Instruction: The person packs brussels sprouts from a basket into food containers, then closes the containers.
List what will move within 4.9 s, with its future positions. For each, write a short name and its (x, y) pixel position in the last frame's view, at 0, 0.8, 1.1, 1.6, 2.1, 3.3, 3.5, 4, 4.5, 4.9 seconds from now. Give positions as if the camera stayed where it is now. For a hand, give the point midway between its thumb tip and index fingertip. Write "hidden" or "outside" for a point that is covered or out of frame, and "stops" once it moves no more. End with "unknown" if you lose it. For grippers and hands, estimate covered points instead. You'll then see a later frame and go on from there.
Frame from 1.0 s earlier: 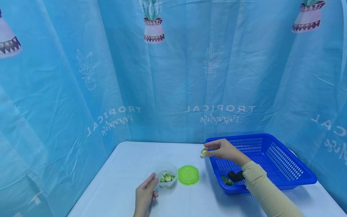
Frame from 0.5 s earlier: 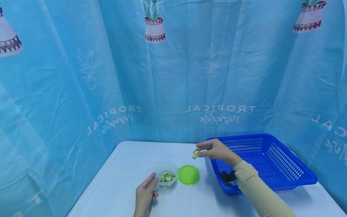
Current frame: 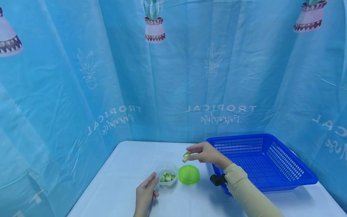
green brussels sprout: (187, 157) (177, 164) (174, 167) (173, 170) (169, 168) stops
right hand: (183, 154) (172, 162) (170, 165) (169, 166) (166, 165) (168, 167) (168, 166) (170, 164) (175, 158) (187, 149)

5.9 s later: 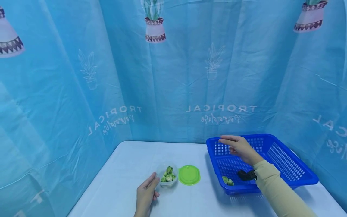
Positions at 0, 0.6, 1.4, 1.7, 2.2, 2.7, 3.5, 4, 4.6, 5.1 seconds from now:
pale green brussels sprout: (226, 180) (226, 180) (226, 180) (226, 180) (226, 180) (225, 180) (222, 170) (223, 166) (221, 162) (220, 160)
right hand: (216, 139) (215, 155) (216, 169) (220, 176) (222, 178) (221, 178) (216, 168) (217, 164) (216, 160) (215, 158)

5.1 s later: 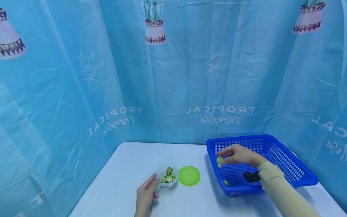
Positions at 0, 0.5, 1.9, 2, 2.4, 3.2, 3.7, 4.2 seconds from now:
pale green brussels sprout: (220, 161) (214, 159) (192, 156) (189, 156) (185, 158) (172, 168) (165, 174) (162, 178)
right hand: (214, 158) (209, 156) (188, 153) (186, 154) (181, 155) (168, 165) (161, 170) (157, 175)

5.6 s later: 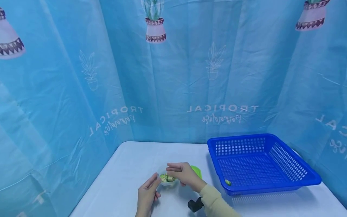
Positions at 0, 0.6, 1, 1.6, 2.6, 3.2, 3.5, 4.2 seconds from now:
right hand: (163, 168) (166, 166) (171, 162) (182, 154) (209, 140) (213, 151) (215, 160) (223, 177)

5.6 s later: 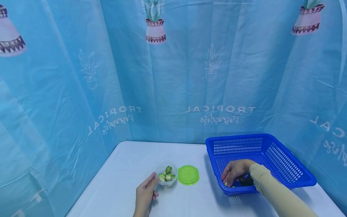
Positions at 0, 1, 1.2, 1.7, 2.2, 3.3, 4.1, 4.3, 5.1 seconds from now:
small green brussels sprout: (226, 184) (224, 179) (223, 177) (222, 173) (221, 168) (201, 160) (181, 161) (177, 164) (173, 170)
right hand: (221, 182) (216, 174) (216, 172) (216, 169) (214, 163) (196, 156) (177, 157) (173, 159) (169, 166)

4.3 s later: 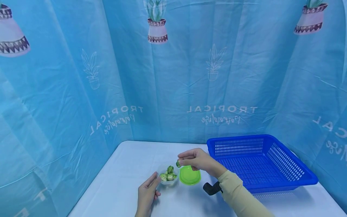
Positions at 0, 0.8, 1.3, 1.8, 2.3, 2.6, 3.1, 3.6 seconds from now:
small green brussels sprout: (179, 164) (174, 169) stops
right hand: (175, 159) (171, 166) (172, 168) (170, 169) (171, 168) (173, 168) (181, 177) (196, 200)

